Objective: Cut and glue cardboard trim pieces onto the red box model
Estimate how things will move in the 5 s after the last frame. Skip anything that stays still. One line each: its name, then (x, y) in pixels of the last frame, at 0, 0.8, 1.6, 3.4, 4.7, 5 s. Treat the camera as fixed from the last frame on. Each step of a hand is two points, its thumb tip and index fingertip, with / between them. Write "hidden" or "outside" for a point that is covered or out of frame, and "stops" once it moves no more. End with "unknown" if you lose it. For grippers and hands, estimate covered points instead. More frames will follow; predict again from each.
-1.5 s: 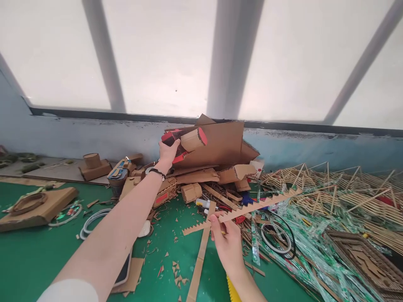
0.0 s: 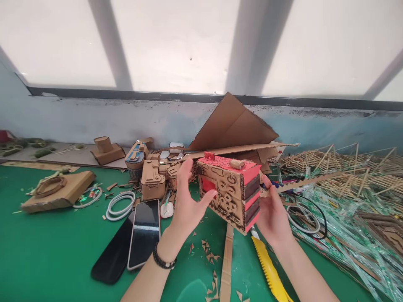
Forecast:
red and brown cardboard camera model: (228, 191) (212, 180) (212, 185) (226, 173) stops
long zigzag cardboard strip: (296, 185) (269, 191) (254, 212) (270, 202) (293, 212) (290, 210)
left hand: (212, 189)/(194, 161) (184, 172)/(197, 172) (186, 172)/(194, 170) (205, 189)/(198, 166) (217, 189)/(224, 193) (222, 193)/(226, 187)
right hand: (270, 185)/(260, 177) (264, 186)/(251, 178) (243, 209)/(233, 196) (256, 194)/(243, 192) (242, 199)/(238, 183) (239, 200)/(237, 185)

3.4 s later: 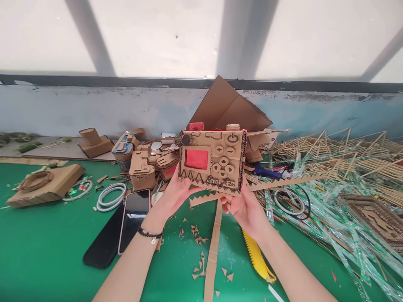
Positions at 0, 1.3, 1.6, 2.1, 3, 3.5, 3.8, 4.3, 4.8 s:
red and brown cardboard camera model: (212, 161) (210, 160) (210, 160) (206, 157) (209, 161) (204, 165) (204, 168) (201, 172) (200, 171)
long zigzag cardboard strip: (255, 188) (276, 196) (273, 195) (262, 197) (253, 187) (253, 190) (260, 194) (268, 191) (288, 200)
left hand: (189, 178)/(186, 156) (202, 177)/(211, 181) (206, 182)/(213, 176) (193, 174)/(209, 173) (200, 180)/(215, 176) (199, 187)/(209, 183) (198, 189)/(208, 185) (205, 196)/(214, 205) (200, 209)/(194, 198)
right hand: (241, 181)/(230, 180) (227, 186)/(226, 172) (225, 187)/(225, 173) (217, 196)/(219, 182) (227, 193)/(223, 182) (225, 193)/(226, 186) (223, 192)/(224, 190) (224, 188)/(225, 187) (217, 195)/(216, 194)

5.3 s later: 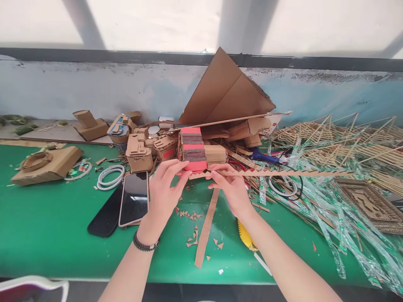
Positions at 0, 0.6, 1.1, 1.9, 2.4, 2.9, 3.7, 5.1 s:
long zigzag cardboard strip: (269, 174) (255, 156) (243, 154) (240, 158) (239, 158) (239, 157) (248, 155) (233, 163)
left hand: (188, 173)/(188, 164) (184, 170)/(181, 160) (184, 170)/(182, 161) (183, 169)/(184, 160) (183, 168)/(178, 155) (182, 167)/(183, 160) (190, 175)/(204, 159) (188, 177)/(199, 160)
right hand: (212, 172)/(211, 172) (208, 155)/(213, 158) (205, 157)/(209, 160) (205, 159)/(207, 160) (203, 158)/(206, 159) (202, 157)/(206, 159) (200, 157)/(204, 159) (238, 176)/(238, 172)

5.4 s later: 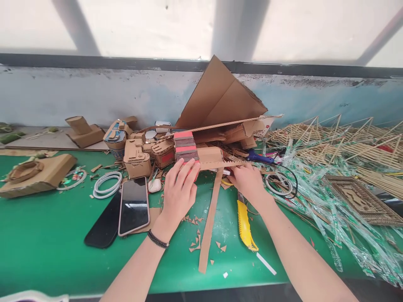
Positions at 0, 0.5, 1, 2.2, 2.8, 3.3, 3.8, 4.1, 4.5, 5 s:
long zigzag cardboard strip: (233, 164) (225, 166) (216, 168) stops
scissors with red and yellow handles: (236, 180) (264, 197) hidden (223, 213) (220, 214) (215, 205) (211, 201) (212, 201) (211, 199) (208, 201)
right hand: (231, 176)/(233, 172) (268, 200)/(265, 196) unknown

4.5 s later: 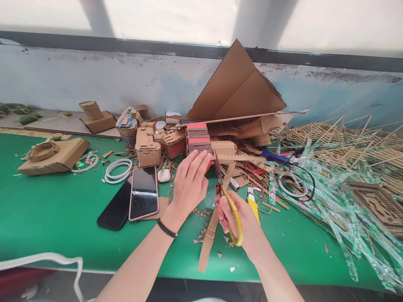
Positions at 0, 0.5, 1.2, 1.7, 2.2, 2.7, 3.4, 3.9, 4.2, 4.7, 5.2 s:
long zigzag cardboard strip: (236, 158) (238, 158) (237, 156) (239, 155) (236, 154) (268, 189) stops
scissors with red and yellow handles: (224, 193) (221, 195) (222, 193) (221, 192) (222, 193) (258, 197) (272, 208) (291, 209) stops
left hand: (200, 175)/(212, 155) (199, 175)/(211, 155) (200, 175)/(211, 155) (199, 175)/(211, 154) (199, 175)/(211, 155) (200, 175)/(212, 156) (197, 176)/(211, 157) (198, 169)/(207, 157) (193, 164)/(202, 158) (191, 162)/(194, 155) (191, 166)/(203, 155)
right hand: (218, 194)/(217, 203) (209, 198)/(216, 197) (215, 190)/(216, 200) (212, 194)/(217, 203) (213, 194)/(216, 204) (251, 202)/(254, 201) (277, 210)/(277, 204) (248, 183)/(243, 175) (213, 161)/(205, 156) (213, 160)/(207, 155) (214, 160)/(207, 154)

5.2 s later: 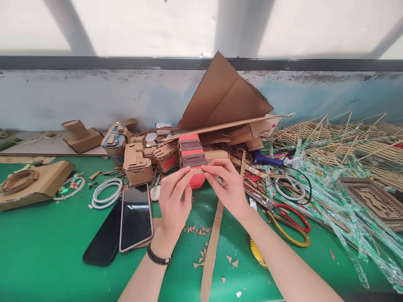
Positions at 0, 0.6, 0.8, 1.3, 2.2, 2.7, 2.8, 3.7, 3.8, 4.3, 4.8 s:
red and brown cardboard camera model: (193, 159) (193, 159) (193, 159) (193, 159) (180, 167) (180, 166) (179, 167) (200, 167) stops
short cardboard trim piece: (196, 169) (196, 169) (197, 169) (183, 175) (176, 179) (178, 178) (178, 179) (236, 195) (237, 196) (237, 203) (235, 197)
small white glue bottle with yellow label: hidden hidden hidden hidden hidden hidden (221, 158) (264, 156) (261, 157) (248, 162) (253, 167)
left hand: (185, 183)/(195, 171) (183, 184)/(194, 173) (186, 182)/(194, 174) (175, 183)/(174, 179) (172, 185)/(171, 185) (173, 183)/(173, 183) (173, 184)/(174, 184) (231, 196)/(237, 196) (236, 195)/(238, 196) (235, 198)/(234, 197) (236, 199)/(232, 195)
right hand: (208, 174)/(200, 169) (210, 175)/(201, 168) (211, 176)/(201, 169) (230, 169)/(221, 156) (229, 162)/(219, 155) (218, 168)/(213, 165) (220, 162)/(216, 157) (271, 146)/(256, 151) (267, 148)/(252, 152) (254, 151)/(237, 153) (262, 150)/(239, 164)

